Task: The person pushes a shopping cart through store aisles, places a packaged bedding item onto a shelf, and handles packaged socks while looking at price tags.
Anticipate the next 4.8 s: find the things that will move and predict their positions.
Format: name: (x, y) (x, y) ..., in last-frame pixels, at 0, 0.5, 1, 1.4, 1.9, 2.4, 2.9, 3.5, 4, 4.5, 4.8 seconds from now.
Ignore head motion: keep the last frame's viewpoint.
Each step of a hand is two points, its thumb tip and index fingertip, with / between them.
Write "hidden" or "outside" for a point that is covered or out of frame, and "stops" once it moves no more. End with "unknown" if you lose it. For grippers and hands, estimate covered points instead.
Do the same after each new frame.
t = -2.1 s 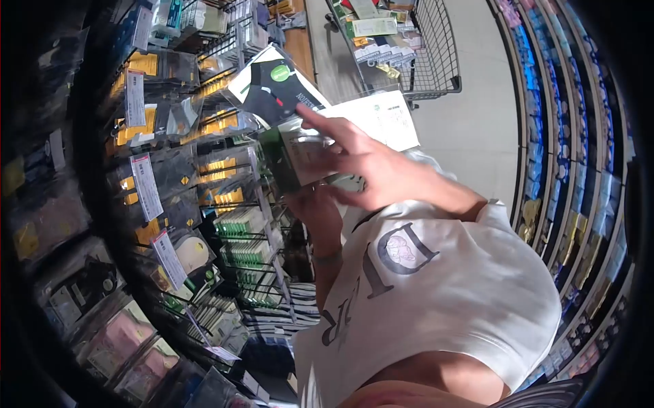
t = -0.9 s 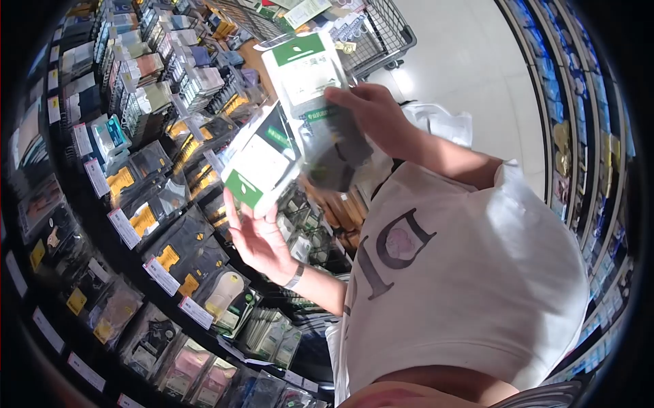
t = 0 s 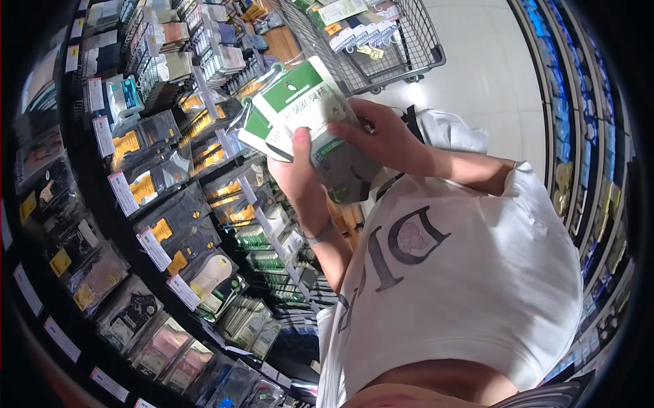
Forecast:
dark socks in green and white pack: (264, 131) (290, 153) (312, 158) (309, 159) (296, 132) (283, 199) (268, 256) (284, 295) (284, 313) (258, 348) (274, 363)
gray socks in green and white pack: (319, 128) (338, 160) (353, 163) (353, 161) (335, 124) (302, 178) (277, 208) (277, 291) (247, 283) (240, 348) (273, 370)
left hand: (301, 127)/(287, 111) (332, 156)/(314, 141) (348, 164)/(333, 146) (350, 163)/(333, 142) (357, 185)/(344, 165) (331, 225)/(315, 216) (285, 277)/(288, 263) (310, 301)/(311, 289) (290, 314)/(285, 313) (263, 346)/(274, 351) (283, 363)/(294, 367)
right hand: (334, 132)/(336, 123) (346, 101)/(337, 92) (337, 110)/(336, 110) (331, 116)/(332, 111) (306, 44)/(297, 42) (329, 176)/(333, 173) (285, 211)/(283, 205) (287, 286)/(287, 281) (255, 281)/(263, 290) (254, 345)/(259, 352) (286, 365)/(289, 371)

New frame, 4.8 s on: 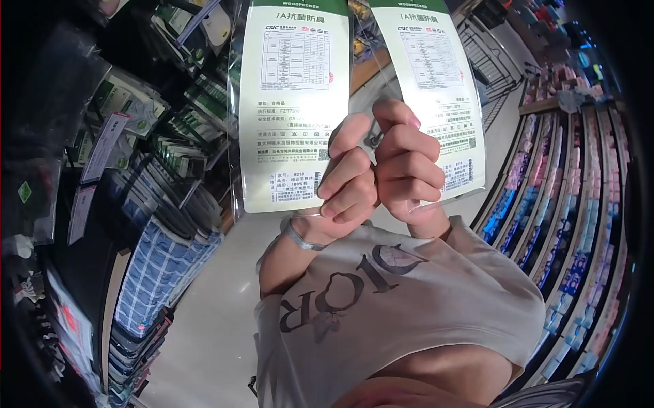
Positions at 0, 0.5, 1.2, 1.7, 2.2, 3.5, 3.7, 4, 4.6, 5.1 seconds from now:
dark socks in green and white pack: (292, 102) (269, 132) (267, 105) (320, 112) (302, 91) (303, 188) (282, 199) (262, 211) hidden hidden
gray socks in green and white pack: (434, 87) (436, 152) (350, 98) (507, 153) (376, 105) (335, 202) (307, 203) (280, 214) (255, 245) (254, 240)
left hand: (323, 118)/(325, 151) (318, 167)/(305, 204) (270, 153)/(283, 172) (287, 155)/(298, 176) (312, 163)/(330, 160) (320, 238)/(307, 224) (303, 237)/(288, 227) (284, 243)/(270, 236) (260, 239)/(250, 224) (246, 239)/(234, 231)
right hand: (413, 112)/(417, 124) (405, 169)/(401, 194) (400, 119)/(388, 113) (486, 158)/(470, 134) (422, 133)/(415, 128) (371, 150)/(375, 128) (321, 164)/(325, 153) (276, 177)/(277, 167) (242, 222)/(244, 213) (226, 19)/(223, 26)

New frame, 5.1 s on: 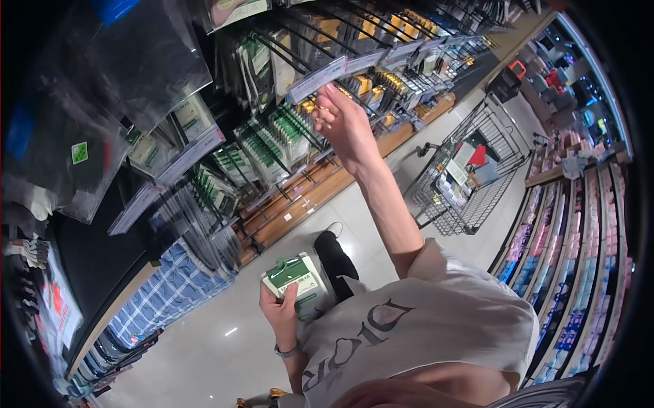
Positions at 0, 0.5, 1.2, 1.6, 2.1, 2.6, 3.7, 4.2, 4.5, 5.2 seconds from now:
gray socks in green and white pack: (299, 285) (317, 271) (340, 158) (326, 119) (323, 103) (312, 84) (265, 69) (253, 70) (253, 70) hidden
left hand: (293, 282)/(282, 273) (310, 269)/(298, 258) (328, 154)/(309, 140) (322, 107)/(301, 96) (303, 99)/(291, 98) (303, 101)/(294, 98) (254, 47)/(254, 50) (278, 88)/(261, 77) (249, 100)/(253, 92) (470, 222)/(473, 222)
right hand: (330, 89)/(321, 93) (330, 94)/(327, 102) (335, 141)/(322, 123) (326, 102)/(315, 89) (323, 85)/(315, 71) (321, 87)/(316, 62) (272, 47)/(265, 60) (273, 78)/(283, 94) (301, 86)/(308, 80) (493, 225)/(494, 220)

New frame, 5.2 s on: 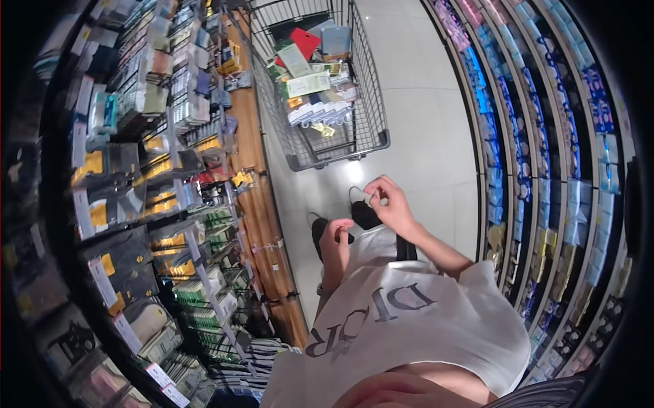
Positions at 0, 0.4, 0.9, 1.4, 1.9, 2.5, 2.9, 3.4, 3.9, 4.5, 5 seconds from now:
black socks pack with white lettering: (308, 84) (308, 84) (302, 83) (285, 101) (293, 97) (294, 92) (293, 42) (300, 36) (287, 109) (328, 274) (341, 350)
black socks pack with red lettering: (293, 59) (293, 59) (293, 59) (293, 59) (293, 68) (294, 79) (317, 46) (353, 28) (329, 80) (362, 292) (369, 373)
left hand: (343, 229)/(348, 223) (317, 156)/(322, 155) (298, 131)/(301, 126) (275, 110)/(291, 103) (290, 104)/(290, 99) (297, 98)/(304, 91) (304, 70)/(317, 61) (339, 45)/(334, 40) (344, 113)/(324, 103) (370, 292)/(349, 280) (370, 361)/(356, 349)
right hand: (375, 197)/(368, 193) (352, 157)/(347, 152) (322, 87)/(332, 84) (306, 111)/(305, 108) (301, 69)/(309, 62) (320, 108)/(307, 93) (358, 77)/(342, 66) (406, 60)/(399, 52) (396, 95)/(395, 88) (318, 270)/(295, 260) (328, 378)/(307, 382)

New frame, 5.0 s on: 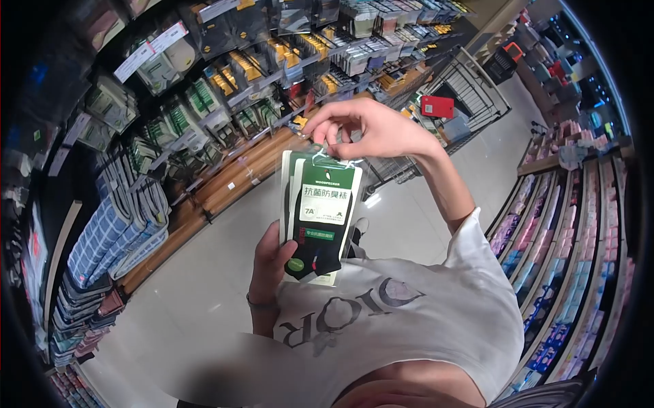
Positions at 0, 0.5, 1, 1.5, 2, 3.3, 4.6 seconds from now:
black socks pack with white lettering: (290, 204) (277, 239) hidden hidden hidden hidden hidden
black socks pack with red lettering: (322, 216) (296, 258) (287, 246) (288, 227) (313, 152) (152, 148) (114, 162)
left hand: (294, 241)/(298, 219) (285, 270)/(288, 242) (275, 243)/(279, 231) (279, 235)/(282, 222) (288, 215)/(295, 209) (142, 194)/(148, 198) (103, 165)/(118, 160)
right hand: (334, 149)/(310, 134) (308, 194)/(280, 186) (299, 182)/(283, 180) (293, 163)/(282, 155) (331, 84)/(328, 81) (176, 100)/(173, 96) (119, 131)/(124, 134)

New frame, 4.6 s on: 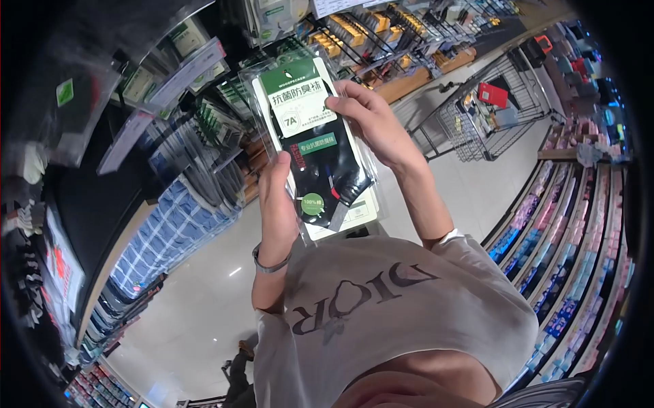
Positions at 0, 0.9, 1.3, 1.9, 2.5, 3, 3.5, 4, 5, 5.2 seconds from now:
black socks pack with white lettering: hidden (334, 81) (320, 72) (319, 43) (332, 45) hidden hidden hidden hidden hidden
black socks pack with red lettering: (315, 148) hidden hidden hidden hidden (330, 91) (322, 27) (320, 22) (306, 5) outside
white 9.80 price tag: (337, 4) (337, 4) (336, 0) outside outside stops
left hand: (281, 151)/(306, 142) (330, 55)/(350, 70) (310, 34)/(330, 50) (312, 15)/(329, 32) (326, 18)/(338, 36) (287, 89)/(280, 86) (318, 35)/(300, 23) (322, 26)/(306, 9) outside outside
right hand: (330, 99)/(323, 102) (332, 37)/(347, 45) (321, 23)/(309, 23) (332, 16)/(332, 6) (332, 19)/(328, 13) (326, 66)/(315, 48) (339, 43)/(330, 35) (342, 45)/(333, 36) (310, 5)/(307, 0) outside

